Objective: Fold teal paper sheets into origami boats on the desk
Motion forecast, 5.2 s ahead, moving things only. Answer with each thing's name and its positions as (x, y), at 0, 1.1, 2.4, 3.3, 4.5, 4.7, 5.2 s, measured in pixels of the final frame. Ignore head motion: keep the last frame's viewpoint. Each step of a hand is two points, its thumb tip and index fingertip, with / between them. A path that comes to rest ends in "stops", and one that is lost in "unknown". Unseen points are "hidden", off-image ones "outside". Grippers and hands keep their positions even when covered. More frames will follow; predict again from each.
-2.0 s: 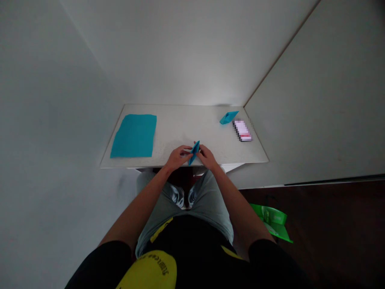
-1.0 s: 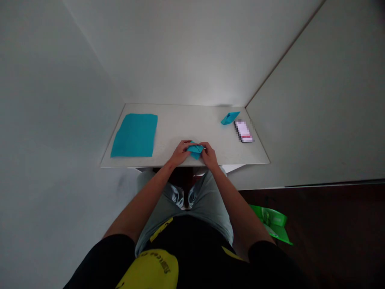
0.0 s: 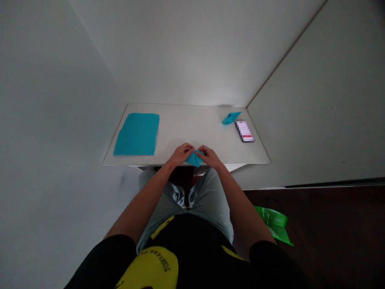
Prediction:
teal origami paper boat: (194, 159) (198, 148) (190, 148) (194, 149) (224, 124) stops
teal paper sheet: (138, 134) (138, 134) (138, 134) (138, 134) (138, 134) (138, 134) (167, 148)
left hand: (195, 150)/(192, 150) (186, 141)/(183, 145) (184, 152)/(182, 141) (184, 153)/(183, 145) (184, 149)/(183, 143) (172, 146)/(171, 138) (160, 172)/(169, 164)
right hand: (195, 153)/(198, 154) (211, 142)/(211, 146) (199, 153)/(197, 145) (207, 153)/(206, 152) (227, 132)/(231, 124) (226, 134)/(228, 130) (220, 137)/(221, 136)

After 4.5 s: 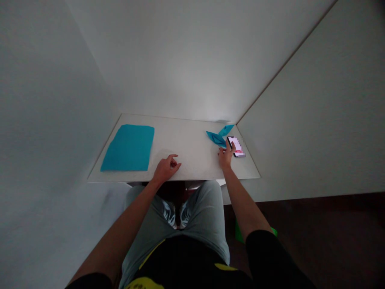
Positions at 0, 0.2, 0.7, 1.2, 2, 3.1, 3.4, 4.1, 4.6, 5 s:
teal paper sheet: (129, 148) (129, 148) (161, 162) (178, 159) (178, 161) (184, 165) (187, 175) (186, 167) stops
left hand: (179, 164)/(178, 157) (168, 160)/(166, 152) (153, 189)/(163, 180) (151, 166)/(152, 161) (155, 165)/(158, 163) (179, 181)/(176, 160) (172, 181)/(175, 175) (179, 171)/(182, 160) (183, 183)/(184, 165) (181, 178)/(183, 168)
right hand: (221, 147)/(224, 139) (220, 149)/(221, 144) (215, 152)/(215, 151) (234, 161)/(229, 158) (185, 184)/(187, 163) (188, 186)/(189, 160) (199, 183)/(194, 175) (197, 167)/(191, 159) (187, 185)/(187, 165) (191, 177)/(187, 168)

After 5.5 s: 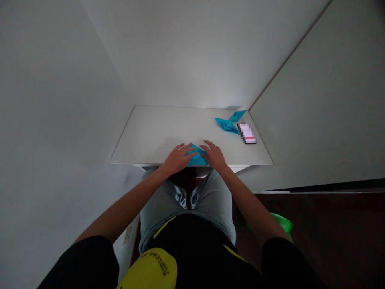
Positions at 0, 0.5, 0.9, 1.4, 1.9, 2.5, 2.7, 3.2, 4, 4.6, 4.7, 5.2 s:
left hand: (190, 158)/(197, 153) (194, 169)/(193, 154) (182, 164)/(182, 151) (181, 151)/(181, 154) (182, 152)/(179, 137) (184, 162)/(187, 152) (182, 166)/(186, 160) (182, 159)/(185, 157) (182, 158)/(181, 152) (179, 155)/(185, 153) (180, 161)/(186, 155) (184, 164)/(186, 155)
right hand: (202, 152)/(200, 145) (191, 164)/(189, 154) (203, 168)/(207, 149) (213, 152)/(212, 152) (210, 153)/(204, 151) (208, 160)/(204, 155) (207, 167)/(204, 160) (209, 161)/(205, 159) (207, 158)/(205, 150) (210, 153)/(204, 152) (208, 158)/(202, 152) (197, 164)/(199, 149)

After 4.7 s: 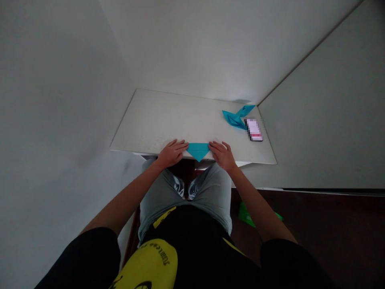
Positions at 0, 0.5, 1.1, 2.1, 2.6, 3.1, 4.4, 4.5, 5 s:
teal paper sheet: (199, 150) (198, 150) (200, 140) (197, 149) (199, 148) (205, 146) (199, 140) (199, 140) (197, 143)
left hand: (182, 153)/(190, 148) (187, 156)/(190, 148) (187, 142)/(184, 139) (186, 154)/(186, 153) (190, 153)/(194, 144) (196, 150)/(202, 143) (193, 144)/(194, 138) (194, 143)/(193, 139) (193, 150)/(198, 143)
right hand: (212, 152)/(206, 146) (200, 158)/(203, 142) (213, 145)/(214, 143) (208, 159)/(209, 155) (206, 157)/(207, 152) (213, 151)/(216, 140) (210, 139)/(212, 141) (209, 141)/(211, 135) (200, 152)/(198, 144)

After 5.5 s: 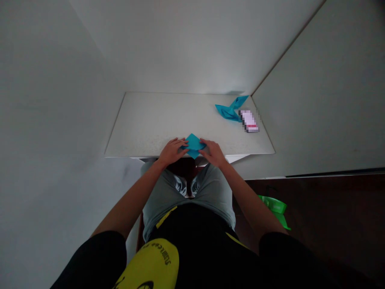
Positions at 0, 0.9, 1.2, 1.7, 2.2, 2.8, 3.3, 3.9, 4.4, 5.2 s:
teal paper sheet: (193, 145) (192, 149) (194, 144) (191, 145) (190, 146) (193, 144) (196, 135) (202, 141) (200, 141) (195, 143)
left hand: (188, 150)/(189, 147) (186, 159)/(188, 144) (187, 147)/(187, 149) (181, 147)/(187, 144) (186, 154)/(188, 143) (187, 147)/(186, 146) (189, 136)/(186, 135) (195, 145)/(195, 138) (195, 147)/(194, 134) (194, 148)/(192, 143)
right hand: (199, 151)/(199, 140) (200, 160)/(198, 146) (201, 147)/(201, 147) (203, 144)/(198, 143) (194, 154)/(193, 141) (209, 140)/(206, 136) (197, 141)/(198, 141) (198, 144)/(198, 145) (198, 144)/(196, 136) (198, 144)/(196, 142)

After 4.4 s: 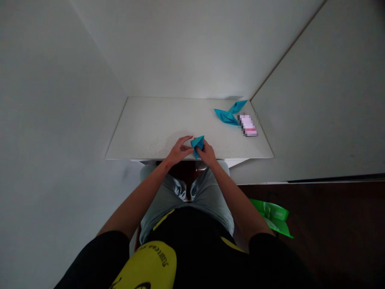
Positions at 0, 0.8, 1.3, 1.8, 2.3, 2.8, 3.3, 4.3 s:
teal paper sheet: (198, 144) (193, 147) (194, 152) (194, 146) (192, 142) (195, 144) (193, 143) (217, 128)
left hand: (193, 150)/(192, 138) (192, 151)/(190, 146) (193, 145)/(190, 148) (187, 138)/(186, 143) (174, 137)/(172, 139) (196, 157)/(196, 144) (187, 147)/(186, 138) (189, 146)/(182, 132)
right hand: (196, 148)/(195, 140) (196, 147)/(194, 145) (193, 146)/(197, 150) (202, 137)/(202, 143) (208, 138)/(210, 140) (206, 141)/(208, 134) (200, 151)/(200, 141) (226, 136)/(225, 136)

